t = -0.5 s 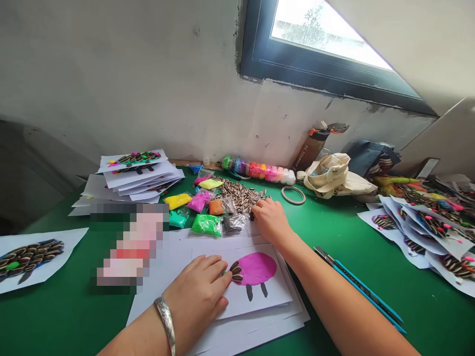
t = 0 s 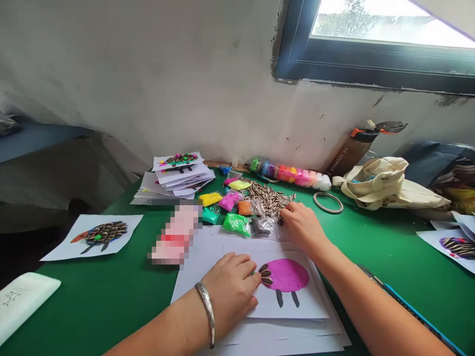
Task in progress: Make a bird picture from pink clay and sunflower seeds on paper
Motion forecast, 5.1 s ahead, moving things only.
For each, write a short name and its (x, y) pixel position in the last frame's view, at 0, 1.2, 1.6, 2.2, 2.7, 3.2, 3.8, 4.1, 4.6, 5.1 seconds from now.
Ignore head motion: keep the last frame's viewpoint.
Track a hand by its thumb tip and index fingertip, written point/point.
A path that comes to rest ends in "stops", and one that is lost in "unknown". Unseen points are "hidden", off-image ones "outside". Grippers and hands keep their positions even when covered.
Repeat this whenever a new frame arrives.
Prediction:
left hand: (255, 298)/(261, 287) (257, 281)/(266, 274) (260, 283)/(268, 273) (260, 283)/(269, 272) (261, 283)/(269, 274) stops
right hand: (287, 218)/(285, 221) (285, 268)/(274, 270) (282, 265)/(271, 268) (282, 265)/(273, 264) (278, 261)/(272, 266) (282, 253)/(276, 254) (294, 228)/(289, 231) (296, 223)/(290, 228) (289, 272)/(282, 276) (284, 268)/(275, 270)

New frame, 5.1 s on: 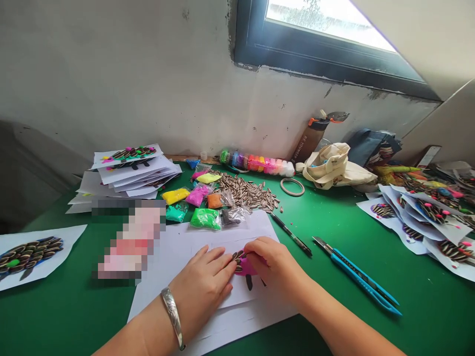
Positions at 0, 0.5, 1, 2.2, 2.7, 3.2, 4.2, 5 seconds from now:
right hand: (253, 256)/(244, 259) (248, 256)/(248, 266) (251, 253)/(249, 260) (268, 206)/(266, 211) (257, 260)/(248, 264) (249, 262)/(244, 267) (248, 259)/(249, 268) (277, 206)/(273, 211)

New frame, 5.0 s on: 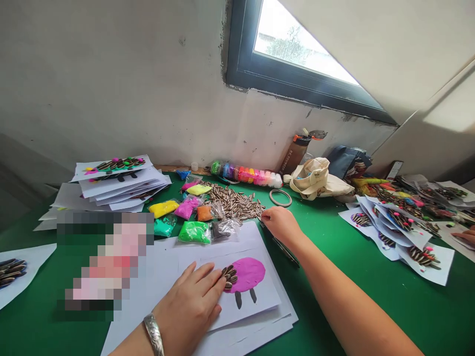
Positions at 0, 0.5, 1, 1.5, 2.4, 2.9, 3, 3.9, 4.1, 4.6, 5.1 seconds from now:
striped sunflower seed: hidden (256, 213) (242, 276) (237, 287) (235, 287) (238, 286) (238, 286) hidden hidden hidden hidden
left hand: (217, 297)/(228, 283) (217, 298)/(227, 282) (216, 299)/(229, 283) (217, 302)/(231, 287) (218, 302)/(228, 288) (218, 303)/(228, 290) (218, 303)/(228, 290) (216, 303)/(226, 292) (215, 305)/(225, 293) (213, 301)/(223, 288) (212, 299)/(220, 290)
right hand: (267, 218)/(264, 223) (263, 218)/(259, 220) (249, 278)/(244, 280) (244, 280)/(243, 289) (244, 282)/(245, 294) (251, 283)/(250, 293) (249, 283)/(246, 294) (247, 282)/(242, 294) (245, 283)/(239, 292) (244, 281)/(247, 294) (245, 281)/(249, 294)

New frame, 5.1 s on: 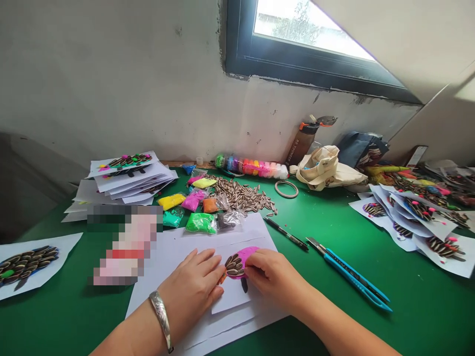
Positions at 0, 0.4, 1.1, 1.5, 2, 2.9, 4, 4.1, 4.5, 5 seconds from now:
left hand: (218, 283)/(226, 275) (216, 279)/(227, 266) (226, 314)/(229, 257) (224, 302)/(233, 259) (222, 301)/(233, 263) (223, 303)/(233, 264) (221, 303)/(234, 262) (221, 303)/(235, 262) (221, 304)/(235, 263) (225, 300)/(235, 263)
right hand: (249, 267)/(253, 279) (258, 240)/(257, 250) (259, 206)/(257, 210) (252, 260)/(242, 262) (248, 250)/(241, 253) (243, 251)/(236, 259) (255, 212)/(249, 214) (253, 209)/(247, 212) (255, 205)/(252, 209) (254, 258)/(247, 262)

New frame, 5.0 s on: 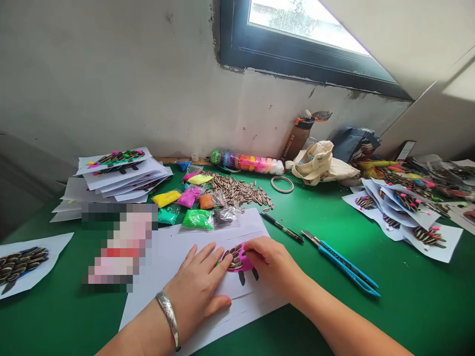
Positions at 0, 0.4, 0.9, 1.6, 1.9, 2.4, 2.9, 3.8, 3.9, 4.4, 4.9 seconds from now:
left hand: (223, 294)/(233, 258) (222, 295)/(232, 258) (223, 296)/(232, 259) (224, 295)/(232, 259) (225, 295)/(234, 257) (237, 285)/(243, 258) (238, 286)/(243, 258) (230, 284)/(238, 253) (225, 273)/(231, 248) (222, 271)/(228, 250) (219, 261)/(224, 240)
right hand: (251, 253)/(244, 257) (248, 250)/(243, 253) (246, 249)/(243, 256) (250, 250)/(249, 253) (250, 249)/(248, 253) (249, 249)/(248, 254) (246, 246)/(245, 252) (244, 211)/(237, 212) (244, 212)/(237, 212) (242, 211)/(238, 213) (238, 213)/(232, 214)

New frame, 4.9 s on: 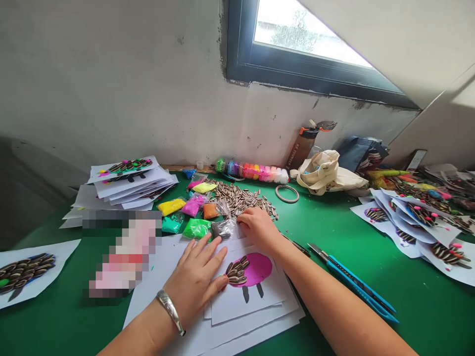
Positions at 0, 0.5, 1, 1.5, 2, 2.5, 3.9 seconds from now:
striped sunflower seed: hidden hidden (268, 251) (250, 265) (249, 265) (248, 266) hidden
left hand: (222, 274)/(227, 251) (227, 281)/(231, 262) (229, 287)/(234, 265) (234, 299)/(248, 275) stops
right hand: (242, 223)/(236, 223) (261, 225)/(252, 222) (272, 254)/(265, 251) (260, 270)/(254, 274) (258, 267)/(249, 269) (255, 267)/(248, 271) (263, 230)/(258, 235)

